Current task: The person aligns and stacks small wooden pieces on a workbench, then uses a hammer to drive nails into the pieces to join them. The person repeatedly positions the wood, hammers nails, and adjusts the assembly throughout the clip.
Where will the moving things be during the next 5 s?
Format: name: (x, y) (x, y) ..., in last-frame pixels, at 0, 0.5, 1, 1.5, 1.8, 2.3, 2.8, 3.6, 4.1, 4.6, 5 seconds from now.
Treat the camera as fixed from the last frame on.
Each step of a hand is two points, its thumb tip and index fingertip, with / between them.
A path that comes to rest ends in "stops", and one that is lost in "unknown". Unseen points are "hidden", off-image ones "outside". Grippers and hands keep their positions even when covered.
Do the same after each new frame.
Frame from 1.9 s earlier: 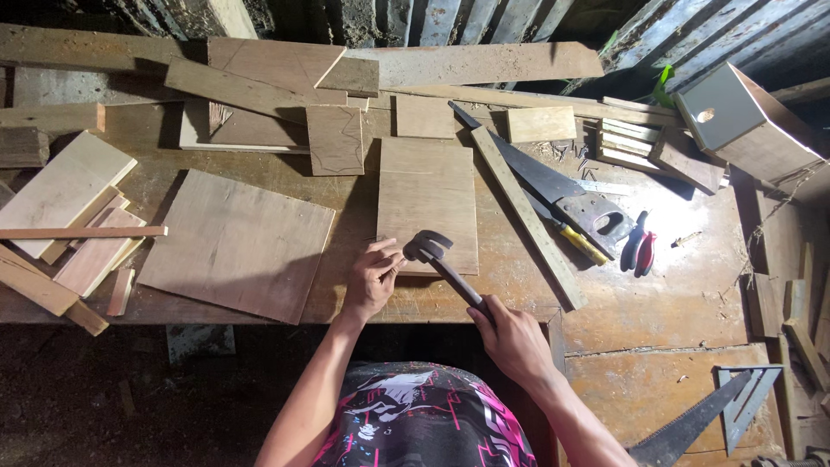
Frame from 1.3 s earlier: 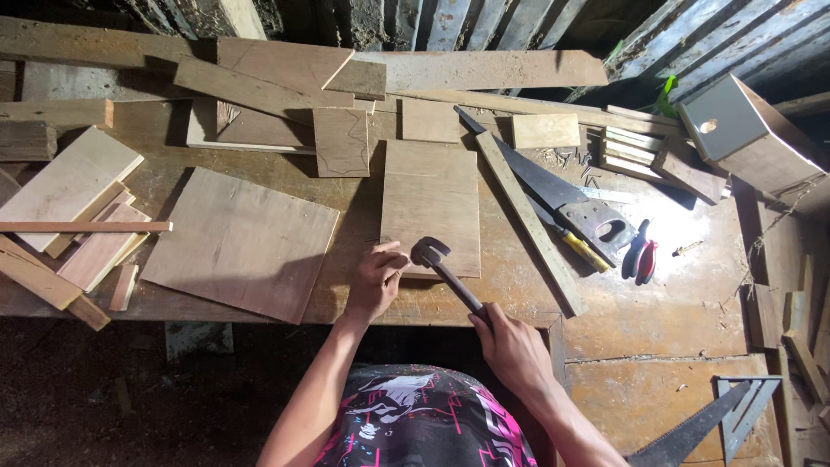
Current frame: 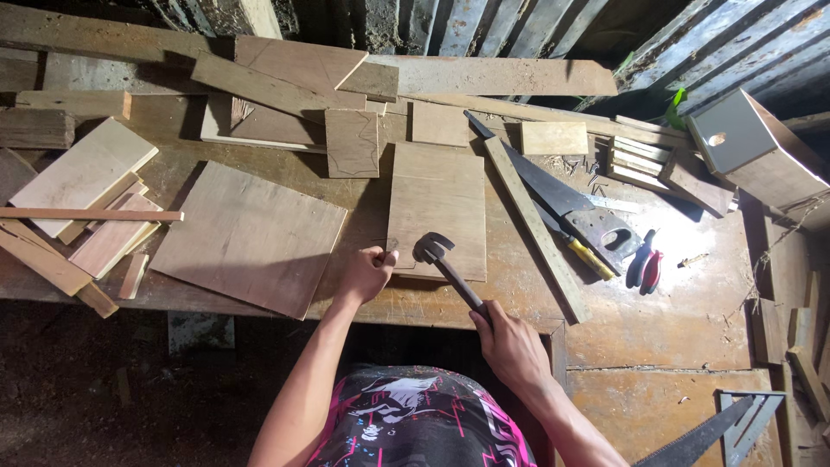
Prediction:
claw hammer: (459, 283) (457, 283) (464, 280) (460, 286) (467, 281) (492, 276) (497, 271) (458, 291) (458, 284) (448, 296) (488, 285)
left hand: (395, 255)/(384, 275) (395, 251)/(385, 271) (395, 253)/(385, 270) (397, 252)/(386, 269) (398, 251)/(383, 268) (396, 249)/(384, 266) (396, 249)/(383, 266) (394, 252)/(385, 265) (393, 249)/(382, 263) (393, 250)/(382, 265) (405, 273)/(397, 256)
right hand: (474, 314)/(483, 313) (473, 316)/(483, 316) (478, 312)/(487, 311) (472, 317)/(484, 317) (477, 319)/(489, 318) (493, 313)/(502, 311) (496, 313)/(503, 314) (468, 324)/(479, 319) (467, 322)/(478, 324) (460, 333)/(473, 333) (493, 320)/(501, 322)

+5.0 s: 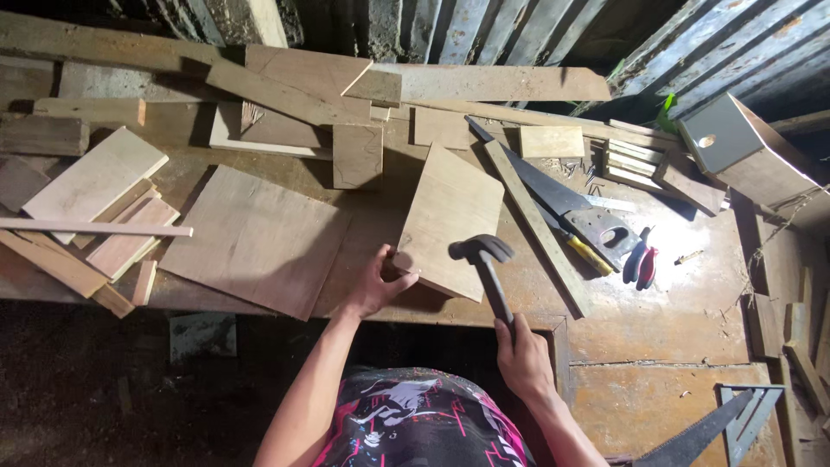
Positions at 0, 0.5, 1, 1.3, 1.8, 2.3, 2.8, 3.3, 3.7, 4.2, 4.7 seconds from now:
claw hammer: (494, 288) (545, 284) (539, 280) (545, 294) (545, 294) (545, 294) (542, 288) (546, 293) (545, 291) (543, 289) (548, 312)
left hand: (413, 277)/(404, 261) (423, 229)/(408, 210) (420, 221)/(398, 199) (412, 258)/(408, 248) (362, 286)/(360, 283) (372, 260)/(373, 250) (406, 261)/(411, 252) (473, 279)/(473, 276) stops
right hand: (499, 323)/(507, 325) (539, 307)/(544, 312) (533, 296)/(546, 309) (519, 294)/(504, 295) (483, 274)/(478, 271) (480, 277)/(478, 273) (530, 310)/(536, 304) (543, 325)/(570, 315) (540, 318)/(557, 324) (539, 319)/(548, 322) (554, 346)/(567, 337)

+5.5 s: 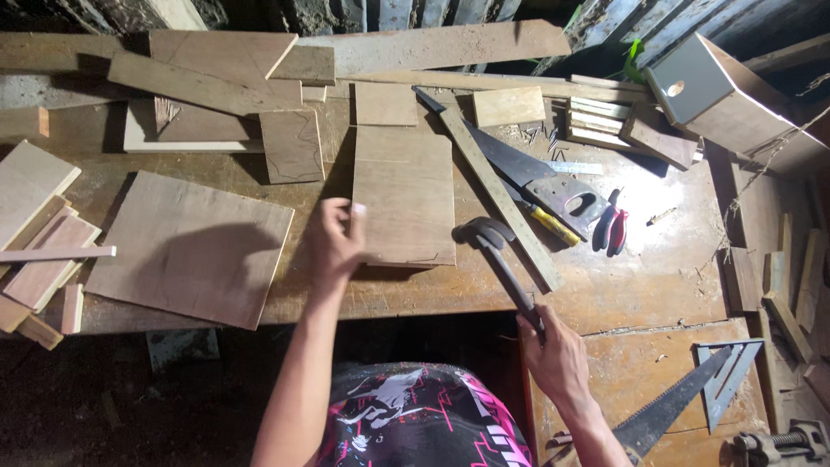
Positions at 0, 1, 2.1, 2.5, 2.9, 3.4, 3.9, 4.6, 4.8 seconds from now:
claw hammer: (510, 279) (469, 271) (464, 271) (459, 270) (530, 241) (489, 252) (449, 268) (438, 285) (458, 296)
plywood panel with attached end block: (405, 196) (399, 188) (397, 177) (405, 179) (395, 176) stops
left hand: (369, 209)/(355, 204) (383, 207)/(358, 214) (379, 198)/(347, 193) (384, 197)/(352, 197) (377, 196)/(345, 194) (376, 197)/(344, 197) (375, 194)/(347, 198) (376, 197)/(351, 199) (368, 191)/(357, 202)
right hand: (523, 322)/(533, 306) (484, 312)/(499, 308) (482, 315)/(494, 324) (472, 313)/(485, 320) (508, 302)/(513, 305) (496, 310)/(500, 318) (468, 311)/(481, 316) (458, 334)/(468, 339) (470, 336)/(477, 345)

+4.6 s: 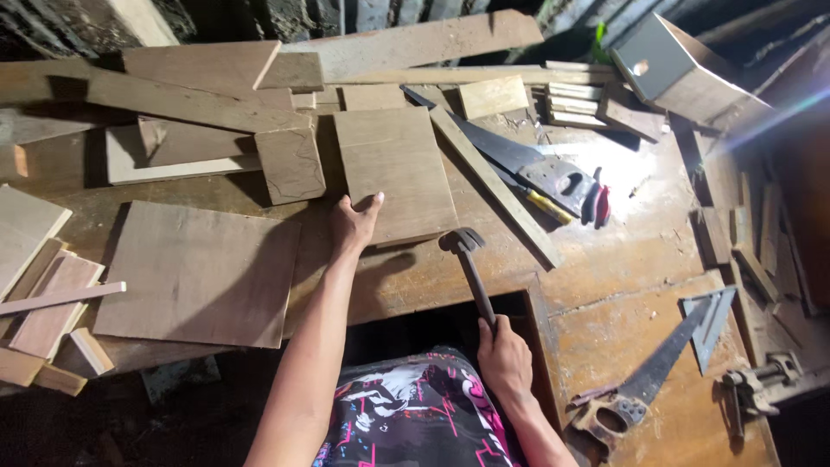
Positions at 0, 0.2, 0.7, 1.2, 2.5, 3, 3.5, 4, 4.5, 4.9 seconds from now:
claw hammer: (476, 282) (493, 291) (505, 252) (505, 237) stops
plywood panel with attached end block: (397, 175) (397, 177) (389, 173) (432, 207) (406, 233) (427, 185) (394, 227) (385, 231) (383, 222) (383, 222)
left hand: (379, 200)/(352, 204) (370, 194)/(357, 206) (369, 211)/(361, 197) (365, 229)/(381, 207) (362, 182)/(353, 184) (400, 116)/(389, 110) (387, 149)/(384, 148) (372, 191)/(355, 168) (328, 239)/(310, 216) (228, 266)/(213, 248)
right hand: (483, 324)/(491, 326) (494, 323)/(499, 331) (509, 277)/(523, 289) (544, 196)/(503, 187) (489, 229)/(516, 215) (487, 225)/(501, 207) (450, 263)/(454, 256) (426, 263)/(427, 253) (370, 284)/(364, 271) (219, 251)/(212, 233)

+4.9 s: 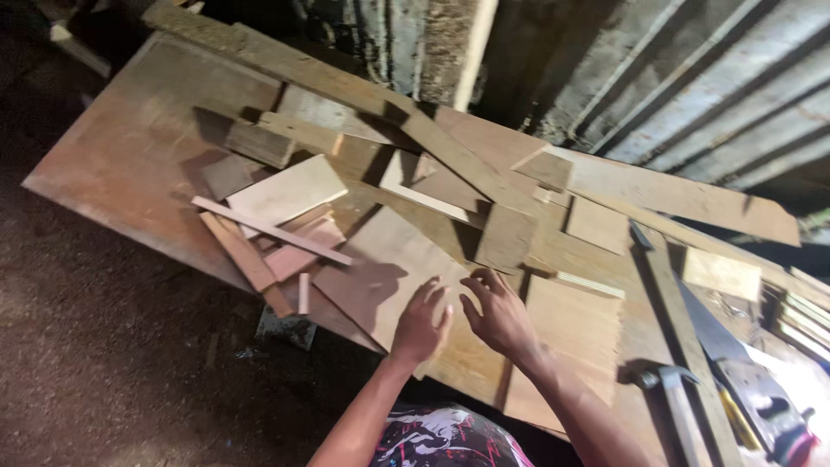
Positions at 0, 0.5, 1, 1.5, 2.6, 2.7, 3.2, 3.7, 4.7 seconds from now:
long thin wooden strip: (272, 231) (272, 231) (267, 218) (379, 209) (580, 373) (580, 367) (577, 345) stops
left hand: (448, 309)/(445, 288) (283, 246)/(266, 228) (282, 220)/(246, 204) (348, 233)/(348, 222) (578, 376)/(568, 379) (580, 373)/(569, 382) (577, 359)/(568, 360) (576, 354)/(570, 356) (574, 353)/(568, 357)
right hand: (462, 299)/(463, 282) (341, 240)/(345, 221) (319, 256)/(329, 231) (404, 271)/(402, 273) (582, 421)/(572, 424) (583, 418)/(573, 423) (585, 403)/(581, 401) (582, 398)/(577, 396) (577, 396)/(571, 393)

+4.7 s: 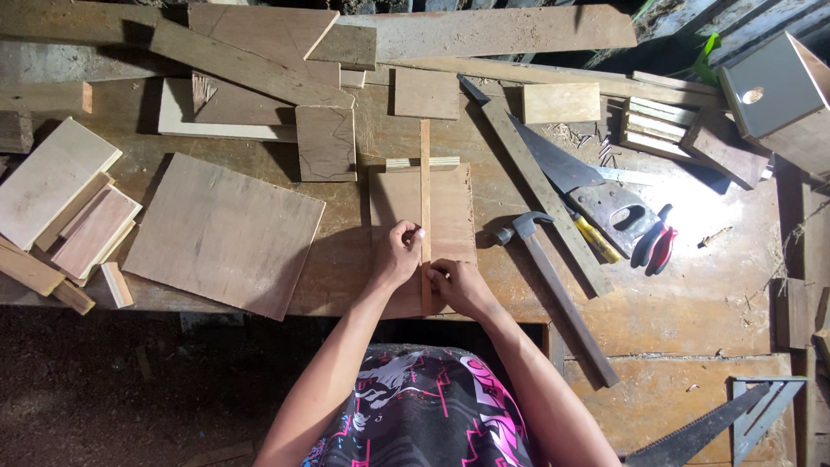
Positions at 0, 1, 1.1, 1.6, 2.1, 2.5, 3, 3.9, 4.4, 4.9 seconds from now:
left hand: (423, 229)/(421, 235) (424, 232)/(420, 231) (402, 234)/(396, 237) (390, 241)/(376, 232) (387, 239)/(376, 230) (385, 239)/(375, 228) (379, 234)/(370, 226) (587, 203)/(580, 202) (597, 178)/(589, 181) (599, 169)/(594, 170)
right hand: (431, 271)/(430, 269) (429, 272)/(432, 269) (434, 272)/(439, 269) (478, 266)/(482, 265) (477, 269)/(482, 264) (476, 269)/(482, 263) (479, 273)/(482, 266) (614, 186)/(614, 185) (595, 163)/(607, 165) (599, 152)/(606, 155)

